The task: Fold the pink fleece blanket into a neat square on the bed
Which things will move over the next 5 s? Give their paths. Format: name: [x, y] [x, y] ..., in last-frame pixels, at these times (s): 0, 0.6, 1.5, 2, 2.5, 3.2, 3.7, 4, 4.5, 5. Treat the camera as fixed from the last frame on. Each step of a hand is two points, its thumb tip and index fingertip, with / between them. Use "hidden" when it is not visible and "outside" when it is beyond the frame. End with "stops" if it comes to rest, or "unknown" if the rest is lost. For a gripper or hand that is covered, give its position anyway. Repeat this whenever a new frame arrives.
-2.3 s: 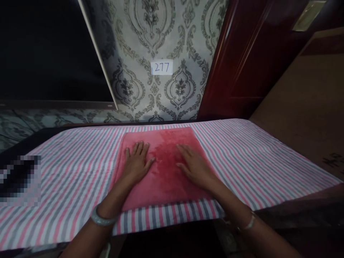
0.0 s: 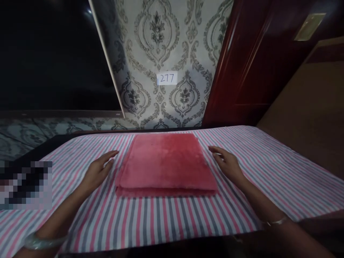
left hand: [116, 161]/[121, 154] [154, 160]/[146, 148] [145, 157]/[134, 150] [138, 156]/[133, 151] [148, 138]/[145, 132] [151, 140]/[146, 137] [150, 140]/[146, 136] [151, 140]/[147, 137] [157, 166]/[156, 151] [140, 186]/[139, 169]
right hand: [211, 154]/[205, 148] [171, 158]/[172, 147] [172, 158]/[172, 146] [172, 157]/[172, 146] [169, 136]/[169, 129] [171, 139]/[174, 136] [171, 138]/[174, 134] [172, 139]/[174, 135] [172, 161]/[171, 149] [192, 176]/[190, 164]

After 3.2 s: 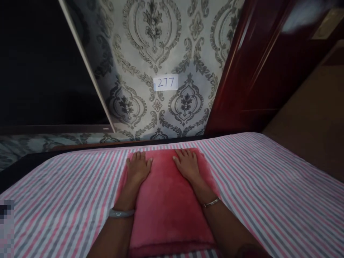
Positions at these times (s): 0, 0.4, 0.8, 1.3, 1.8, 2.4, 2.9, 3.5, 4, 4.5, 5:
left hand: [150, 159]/[143, 154] [149, 159]/[143, 153] [149, 159]/[144, 153] [160, 201]/[158, 177] [139, 237]/[137, 208] [118, 243]/[123, 221] [153, 233]/[167, 212] [145, 224]/[145, 199] [147, 227]/[144, 203] [117, 224]/[114, 208] [124, 203]/[128, 198]
right hand: [174, 157]/[176, 151] [174, 156]/[177, 149] [176, 158]/[177, 151] [179, 193]/[176, 174] [206, 214]/[201, 194] [223, 219]/[224, 195] [195, 232]/[180, 213] [177, 217]/[174, 192] [169, 229]/[166, 203] [230, 220]/[228, 196] [219, 202]/[218, 183]

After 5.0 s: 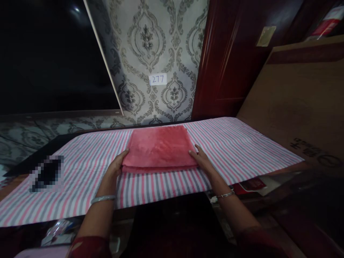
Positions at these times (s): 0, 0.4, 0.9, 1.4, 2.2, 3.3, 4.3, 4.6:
folded pink fleece blanket: [160, 145] [157, 156] [156, 154] stops
left hand: [132, 150]/[134, 151] [122, 163]/[119, 159] [128, 147]/[124, 142] [130, 140]/[122, 133] [146, 152]/[138, 144] [146, 173]/[145, 159] [160, 182]/[163, 167] [159, 176]/[162, 167]
right hand: [189, 150]/[191, 143] [192, 157]/[194, 148] [181, 141]/[186, 133] [176, 137]/[179, 127] [164, 150]/[165, 140] [154, 165]/[152, 153] [165, 159]/[164, 149] [167, 156]/[164, 147]

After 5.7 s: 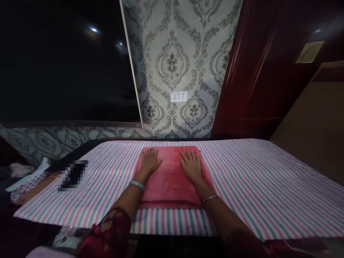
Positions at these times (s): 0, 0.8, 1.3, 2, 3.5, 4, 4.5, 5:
left hand: [163, 158]/[158, 151] [156, 157]/[152, 150] [156, 156]/[152, 150] [177, 182]/[175, 169] [140, 172]/[132, 169] [136, 182]/[133, 174] [132, 193]/[132, 173] [130, 201]/[135, 183]
right hand: [182, 160]/[182, 153] [166, 157]/[167, 150] [194, 156]/[196, 151] [184, 176]/[183, 165] [206, 177]/[209, 168] unknown

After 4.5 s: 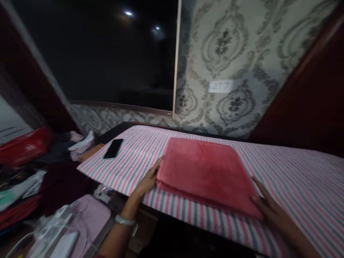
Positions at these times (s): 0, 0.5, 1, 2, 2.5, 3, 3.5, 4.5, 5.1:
folded pink fleece blanket: [202, 168] [203, 164] [209, 160] [203, 164] [206, 165] [211, 174] [211, 174] [204, 159] [207, 164]
left hand: [163, 174]/[163, 157] [159, 180]/[165, 166] [165, 169]/[170, 160] [168, 153]/[165, 156] [172, 146]/[173, 148] [178, 156]/[178, 158] [191, 145]/[188, 145] [181, 143]/[179, 144] [187, 151]/[181, 145]

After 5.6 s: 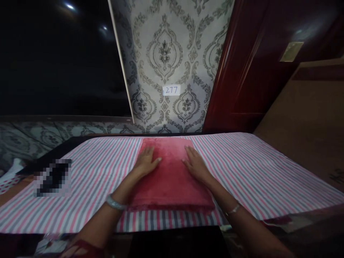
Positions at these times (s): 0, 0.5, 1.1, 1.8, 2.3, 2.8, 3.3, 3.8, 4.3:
right hand: [182, 160]/[185, 148] [173, 164]/[173, 154] [164, 162]/[161, 153] [184, 157]/[185, 150] [164, 151]/[163, 145] [188, 148]/[189, 144] [167, 173]/[166, 161] [192, 178]/[192, 167] [162, 161]/[159, 152]

